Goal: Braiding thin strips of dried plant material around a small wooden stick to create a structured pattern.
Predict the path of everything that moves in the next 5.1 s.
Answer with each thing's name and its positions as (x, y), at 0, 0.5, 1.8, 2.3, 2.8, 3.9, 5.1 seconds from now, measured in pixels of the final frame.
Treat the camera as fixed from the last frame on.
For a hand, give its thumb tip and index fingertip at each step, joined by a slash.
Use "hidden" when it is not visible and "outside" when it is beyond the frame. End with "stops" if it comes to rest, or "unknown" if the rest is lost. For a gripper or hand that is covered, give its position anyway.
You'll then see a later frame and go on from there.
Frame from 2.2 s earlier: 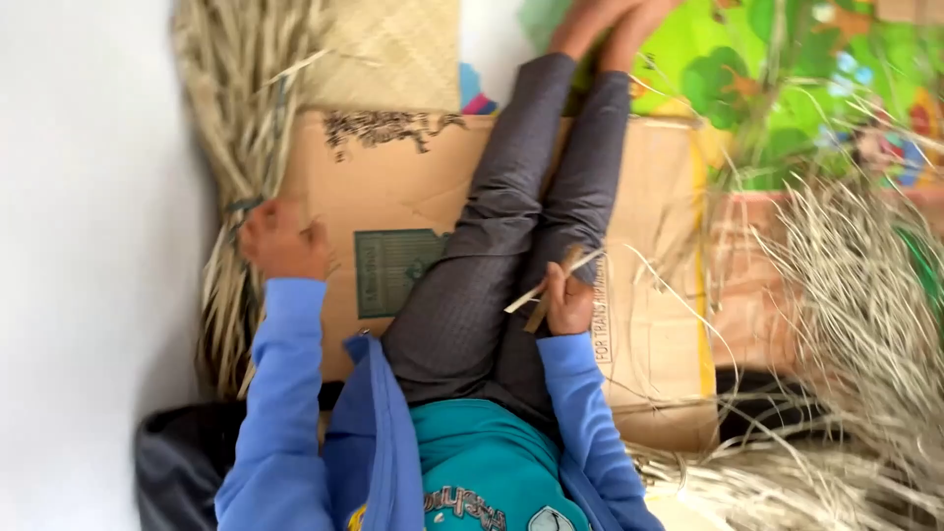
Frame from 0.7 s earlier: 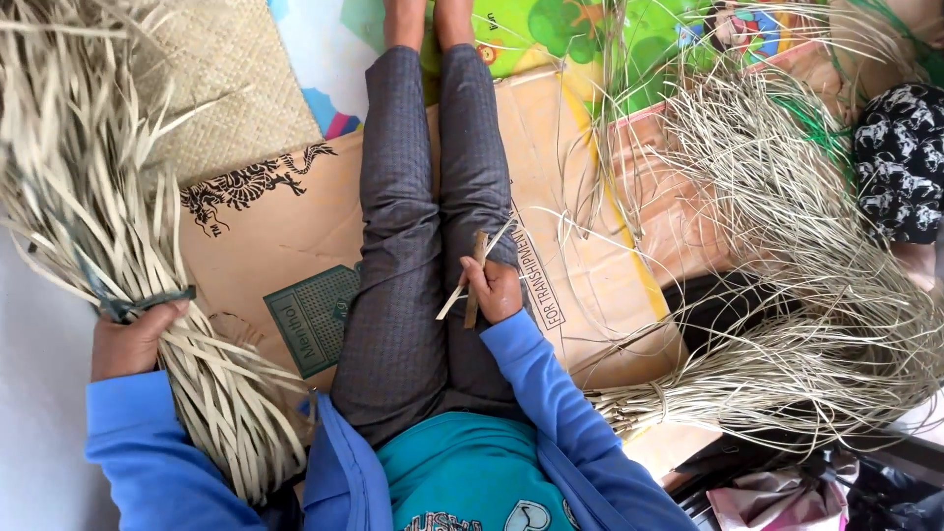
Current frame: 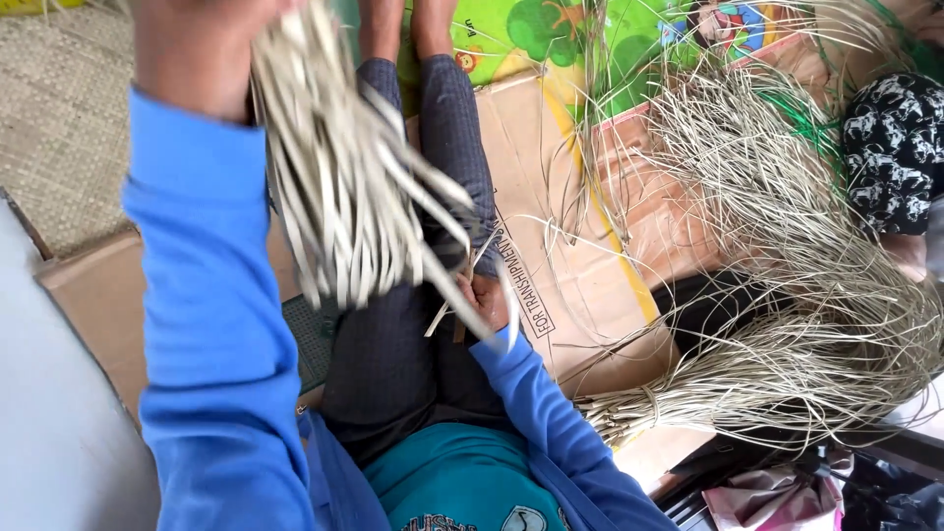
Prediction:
tied bundle of dried leaf strips: (325, 118) hidden (725, 39) (262, 297) outside (180, 299) (34, 317)
small wooden stick: (463, 302) (468, 291) hidden (458, 278) (458, 285) (450, 280) (451, 280)
small bunch of thin dried strips: (457, 292) (457, 295) hidden (444, 289) (446, 296) (435, 292) (436, 293)
right hand: (455, 279)/(458, 294) (457, 278)/(455, 301) (458, 279)/(460, 298) (446, 262)/(446, 287) (445, 267)/(445, 291) (436, 257)/(438, 281) (438, 263)/(440, 283)

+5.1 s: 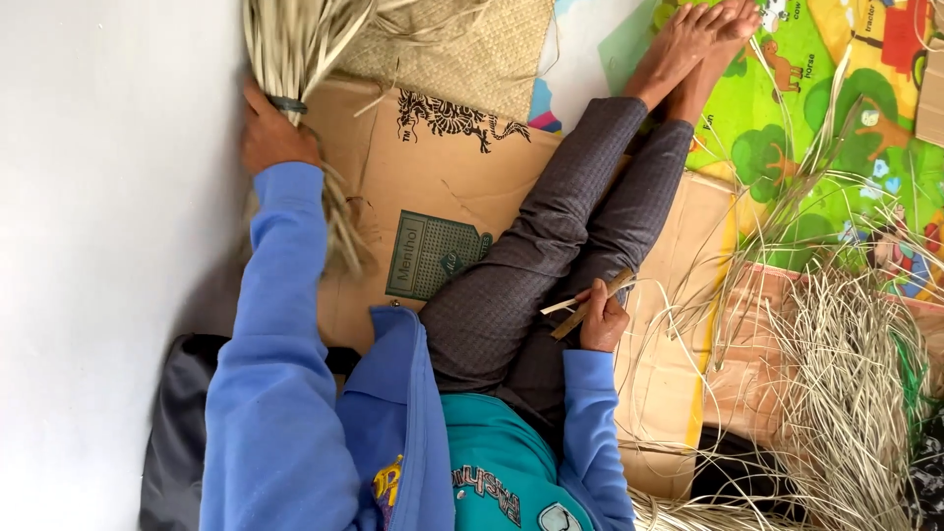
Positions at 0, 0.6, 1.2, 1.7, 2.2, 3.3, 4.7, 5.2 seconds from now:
tied bundle of dried leaf strips: (291, 71) (351, 93) (325, 44) (321, 92) (312, 102) stops
small wooden stick: (593, 304) (600, 307) (596, 311) (590, 311) (593, 304) (608, 292) (652, 328) (627, 296)
small bunch of thin dried strips: (572, 302) (580, 306) (576, 309) (572, 307) (566, 304) (645, 273) (622, 326) (660, 289)
left hand: (294, 126)/(245, 82) (357, 145)/(301, 81) (307, 115)/(318, 71) (353, 158)/(342, 120) (544, 270)/(546, 262) (576, 299)/(578, 299) (606, 328)/(589, 331) (617, 317)/(595, 329)
right hand: (599, 284)/(580, 299) (612, 283)/(586, 302) (604, 290)/(582, 306) (598, 288)/(576, 304) (601, 282)/(579, 298) (601, 281)/(604, 312) (665, 306)/(628, 331) (621, 287)/(616, 322)

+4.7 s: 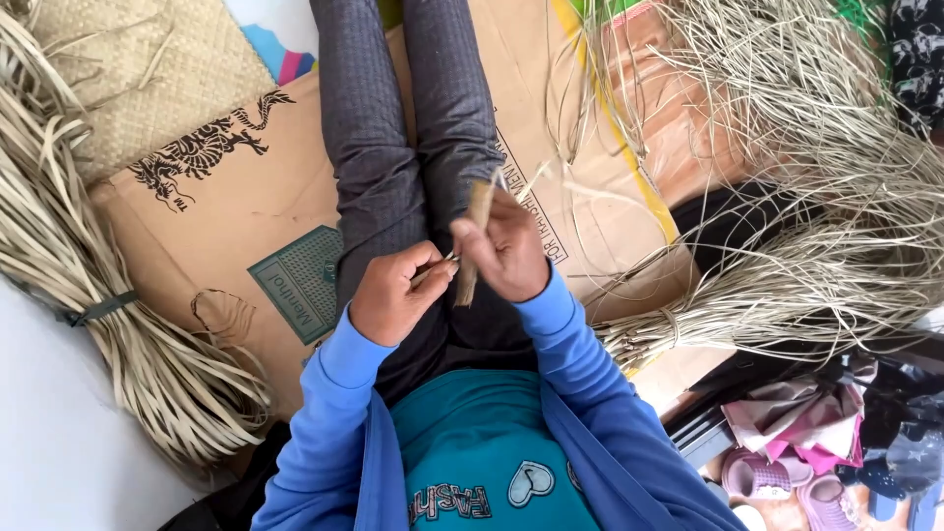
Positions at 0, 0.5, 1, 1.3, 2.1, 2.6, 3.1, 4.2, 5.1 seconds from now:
small wooden stick: (474, 242) (446, 212) (531, 178) (480, 239) (497, 183) (473, 242) (459, 196) (479, 242) (511, 170)
small bunch of thin dried strips: (454, 257) (463, 180) (439, 262) (455, 268) (442, 286) (453, 269) (449, 258) (457, 267) (437, 283)
left hand: (450, 265)/(439, 281) (443, 253)/(435, 282) (376, 336)/(363, 355) (445, 267)/(421, 301) (394, 374)/(367, 395) (455, 267)/(421, 303) (443, 266)/(423, 307) (443, 261)/(421, 297) (383, 370)/(362, 386)
right hand: (457, 220)/(463, 256) (429, 215)/(463, 240) (521, 155)/(529, 182) (458, 212)/(451, 234) (484, 159)/(506, 189) (450, 224)/(456, 250) (437, 198)/(468, 211) (460, 217)/(466, 255) (499, 151)/(515, 185)

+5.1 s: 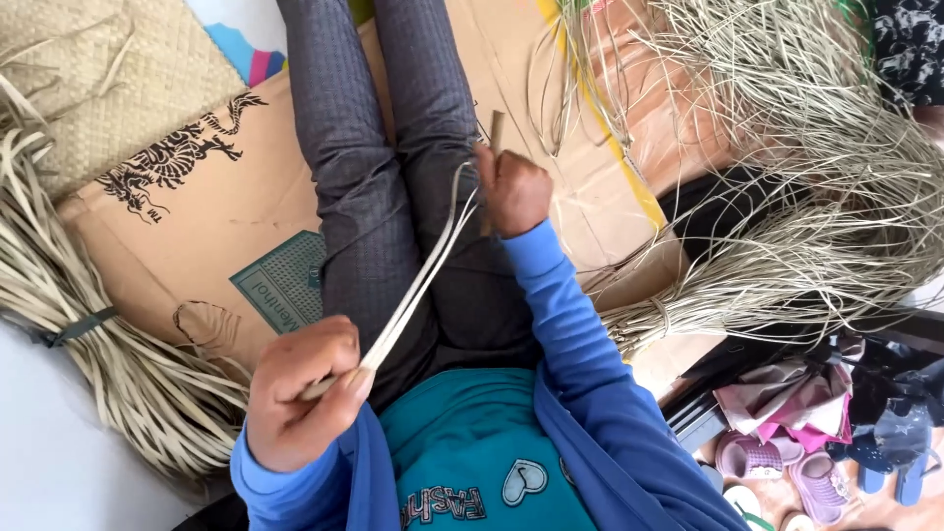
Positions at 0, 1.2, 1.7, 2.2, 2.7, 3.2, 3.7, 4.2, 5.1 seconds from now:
small wooden stick: (493, 165) (459, 257) (463, 207) (550, 209) (413, 293) (458, 231) (506, 192) (399, 297) (413, 278)
small bunch of thin dried strips: (420, 288) (424, 240) (415, 284) (405, 237) (399, 309) (372, 312) (371, 268) (383, 319) (387, 303)
left hand: (365, 383)/(344, 401) (428, 268)/(411, 308) (388, 372)/(374, 387) (354, 319)/(336, 354) (401, 305)/(370, 345) (289, 400)/(273, 430) (277, 386)/(276, 400) (373, 317)/(334, 362) (377, 303)/(352, 340)
right hand: (479, 147)/(499, 181) (455, 228)/(426, 254) (449, 184)/(470, 212) (533, 183)/(539, 211) (387, 271)/(416, 295) (431, 211)/(467, 231) (505, 165)/(479, 177) (366, 277)/(402, 305) (385, 238)/(390, 282)

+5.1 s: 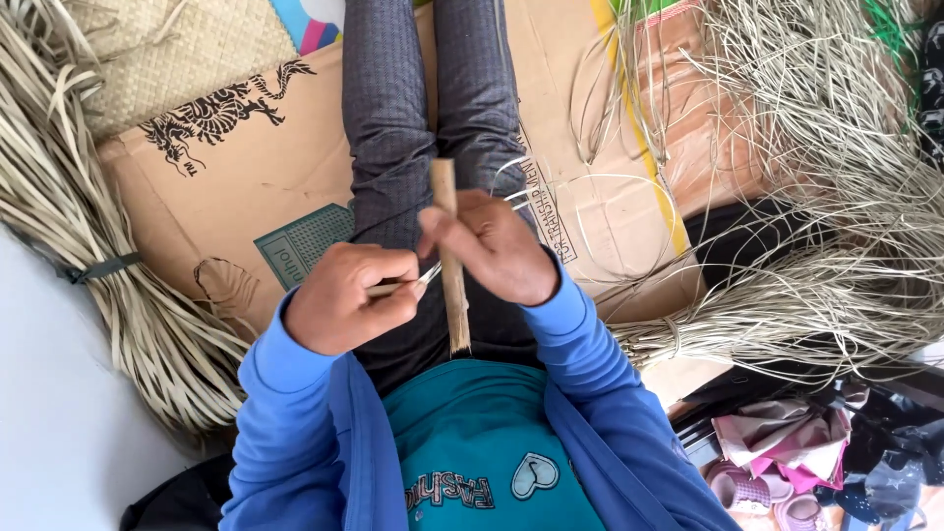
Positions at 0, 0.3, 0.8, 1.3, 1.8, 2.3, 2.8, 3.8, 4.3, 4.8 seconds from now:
small wooden stick: (451, 257) (436, 256) (424, 249) (462, 237) (498, 215) (487, 216) (471, 214) (806, 213) (689, 258) (663, 269)
small bunch of thin dried strips: (425, 277) (419, 276) (410, 268) (395, 280) (315, 253) (405, 195) (426, 177) (400, 175) (411, 88) (317, 294)
left hand: (417, 275)/(387, 309) (427, 270)/(390, 293) (414, 261)/(376, 290) (337, 312)/(302, 347) (66, 306)/(80, 355) (429, 203)/(440, 173) (461, 238)/(455, 242) (335, 200)/(330, 212) (266, 177)/(278, 182) (195, 200)/(124, 159)
right hand: (432, 213)/(426, 258) (413, 215)/(455, 261) (398, 226)/(447, 261) (437, 211)/(489, 242) (479, 194)/(509, 212) (463, 200)/(506, 227) (452, 204)/(489, 231) (823, 188)/(770, 186) (723, 243)/(691, 239) (655, 257)/(652, 270)

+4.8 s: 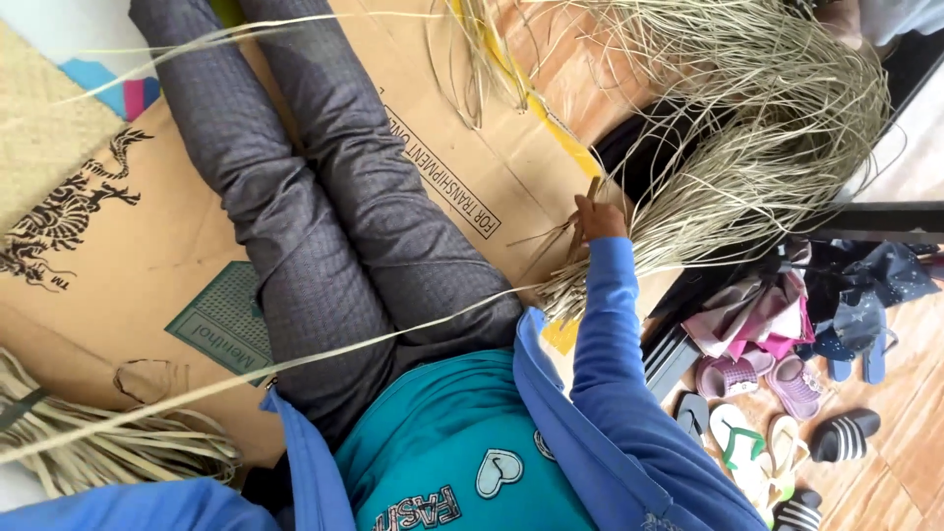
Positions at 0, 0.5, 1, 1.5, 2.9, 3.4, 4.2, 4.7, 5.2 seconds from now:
small wooden stick: (586, 214) (441, 308) (484, 264) (785, 306) (411, 264) (422, 224) (494, 219) (508, 271) (703, 240)
small bunch of thin dried strips: (236, 379) (327, 263) (327, 299) (331, 301) (362, 253) (381, 245) (373, 265) (378, 257) (323, 236)
left hand: (50, 344)/outside (366, 291)/(354, 310) (318, 299)/(299, 315) (53, 343)/(71, 343) (375, 269)/(391, 298) (394, 264)/(408, 276) (376, 284)/(390, 299) (398, 268)/(394, 297) (337, 253)/(331, 290)
right hand: (573, 205)/(577, 217) (453, 255)/(388, 291) (479, 213)/(432, 260) (849, 282)/(755, 320) (387, 271)/(376, 265) (394, 224)/(427, 235) (509, 190)/(480, 179) (512, 255)/(479, 261) (707, 237)/(681, 210)

